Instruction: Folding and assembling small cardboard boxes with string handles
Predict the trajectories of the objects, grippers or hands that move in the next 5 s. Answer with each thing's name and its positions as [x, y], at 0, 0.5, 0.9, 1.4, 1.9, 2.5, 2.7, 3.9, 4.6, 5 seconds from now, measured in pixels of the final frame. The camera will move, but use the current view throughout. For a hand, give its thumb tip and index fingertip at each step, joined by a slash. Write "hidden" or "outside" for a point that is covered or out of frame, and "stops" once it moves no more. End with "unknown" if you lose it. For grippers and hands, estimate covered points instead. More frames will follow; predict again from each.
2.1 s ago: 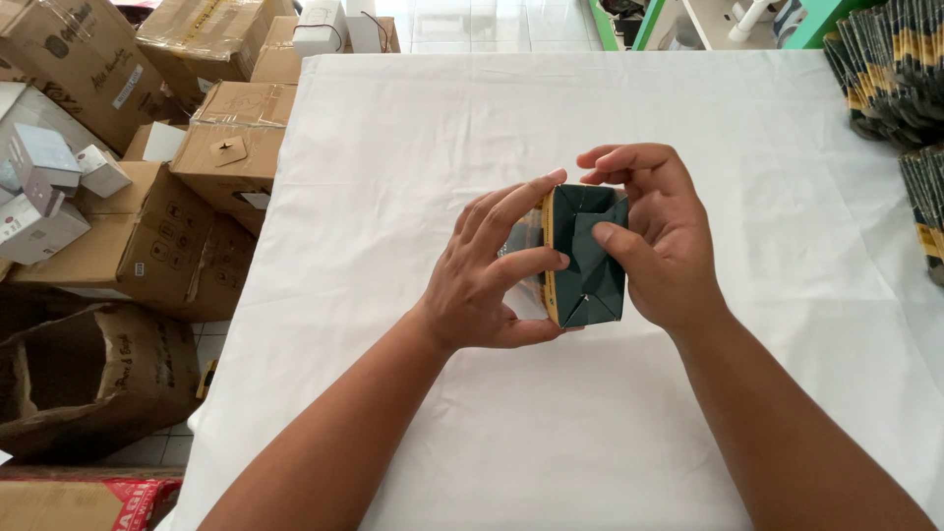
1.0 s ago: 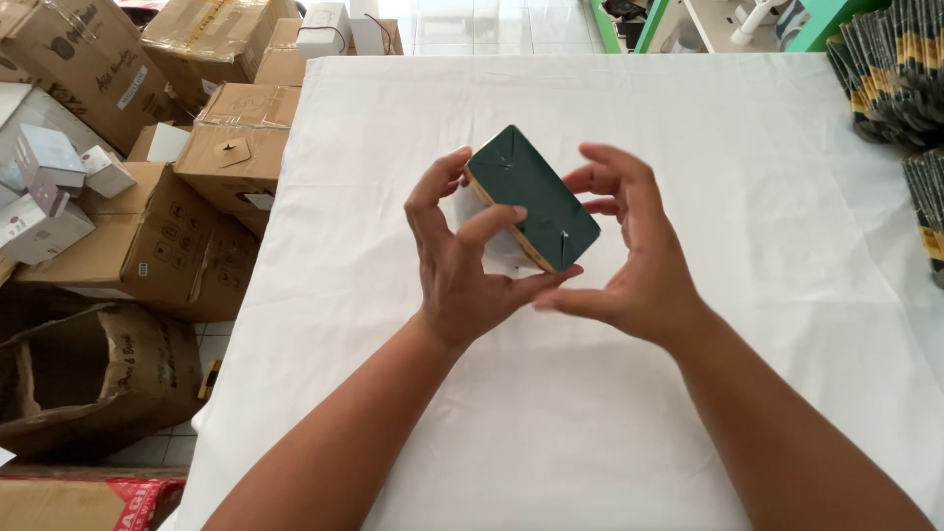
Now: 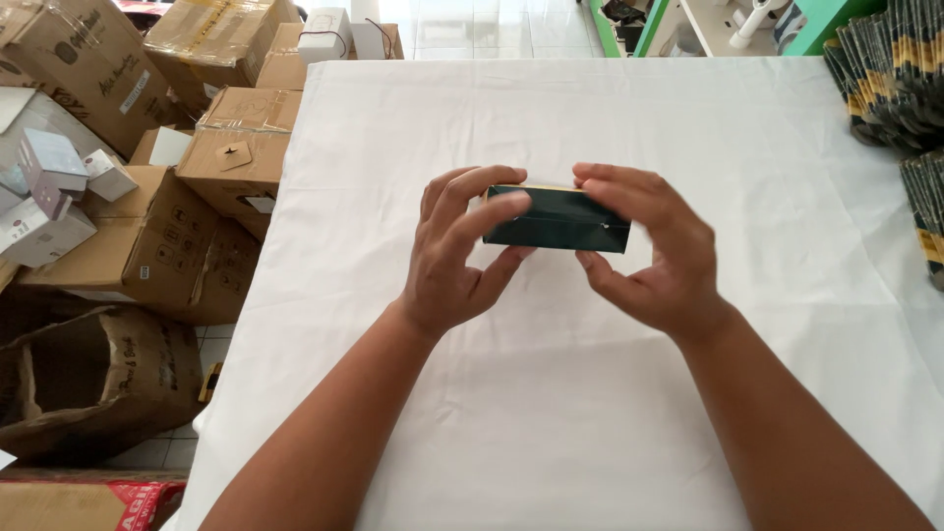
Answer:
green and yellow cardboard gift box with string handle: [556, 218] [557, 232] [546, 132] [578, 201] [554, 221] [541, 221] [541, 222] [559, 229] stops
left hand: [542, 239]/[527, 200] [530, 255]/[533, 208] [501, 200]/[458, 144] [553, 232]/[499, 163] [576, 267]/[521, 182] [557, 262]/[517, 189] [556, 264]/[516, 189] [533, 226]/[545, 189] [522, 219]/[520, 199] [539, 230]/[544, 207]
right hand: [576, 249]/[592, 189] [587, 249]/[569, 209] [558, 234]/[523, 243] [581, 228]/[623, 167] [703, 174]/[601, 162] [546, 240]/[553, 181] [550, 225]/[566, 173] [594, 239]/[599, 193] [596, 223]/[608, 198] [576, 240]/[575, 198]

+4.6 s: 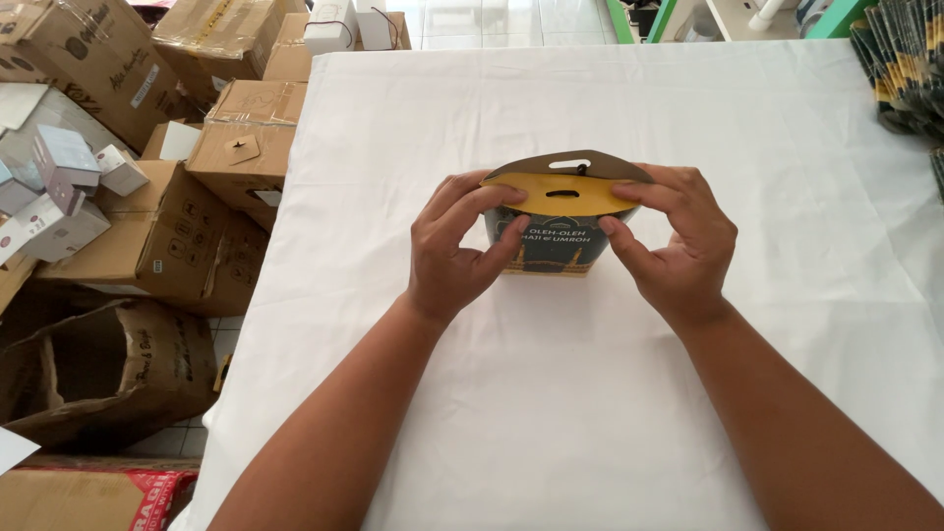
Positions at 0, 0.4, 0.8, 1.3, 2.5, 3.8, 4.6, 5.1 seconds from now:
green and yellow cardboard gift box with string handle: [561, 218] [562, 216] [559, 220] [540, 199] [575, 234] [562, 240] [562, 235] [566, 232]
left hand: [525, 213]/[523, 193] [542, 225]/[547, 201] [535, 217]/[510, 197] [485, 230]/[536, 173] [561, 233]/[544, 204] [563, 225]/[540, 231] [513, 203]/[540, 219] [504, 211]/[546, 206]
right hand: [601, 217]/[614, 191] [580, 234]/[579, 192] [597, 224]/[619, 188] [546, 302]/[566, 194] [633, 208]/[600, 199] [568, 229]/[575, 219] [609, 202]/[571, 208] [646, 189]/[573, 204]

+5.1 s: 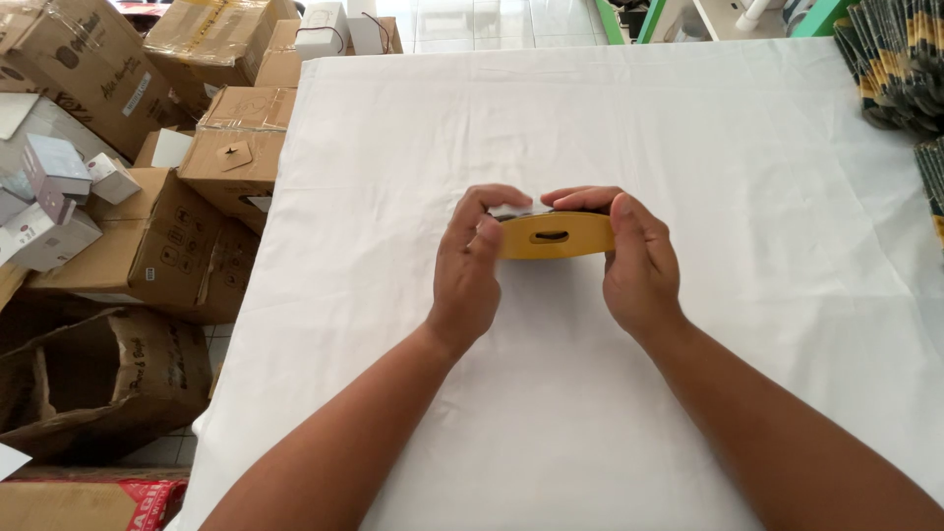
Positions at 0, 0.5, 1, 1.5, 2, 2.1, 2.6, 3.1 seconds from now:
green and yellow cardboard gift box with string handle: [550, 236] [542, 254] [547, 255] [570, 247] [556, 231] [535, 223] [550, 179] [525, 207]
left hand: [487, 216]/[530, 210] [563, 275]/[554, 231] [566, 284]/[561, 234] [550, 285]/[562, 231] [541, 269]/[525, 184] [520, 233]/[459, 144] [553, 227]/[480, 156] [498, 213]/[491, 190]
right hand: [628, 192]/[557, 208] [561, 241]/[568, 241] [572, 248]/[577, 240] [629, 236]/[653, 203] [630, 200]/[662, 132] [593, 218]/[618, 126] [558, 231]/[596, 164] [568, 216]/[584, 177]

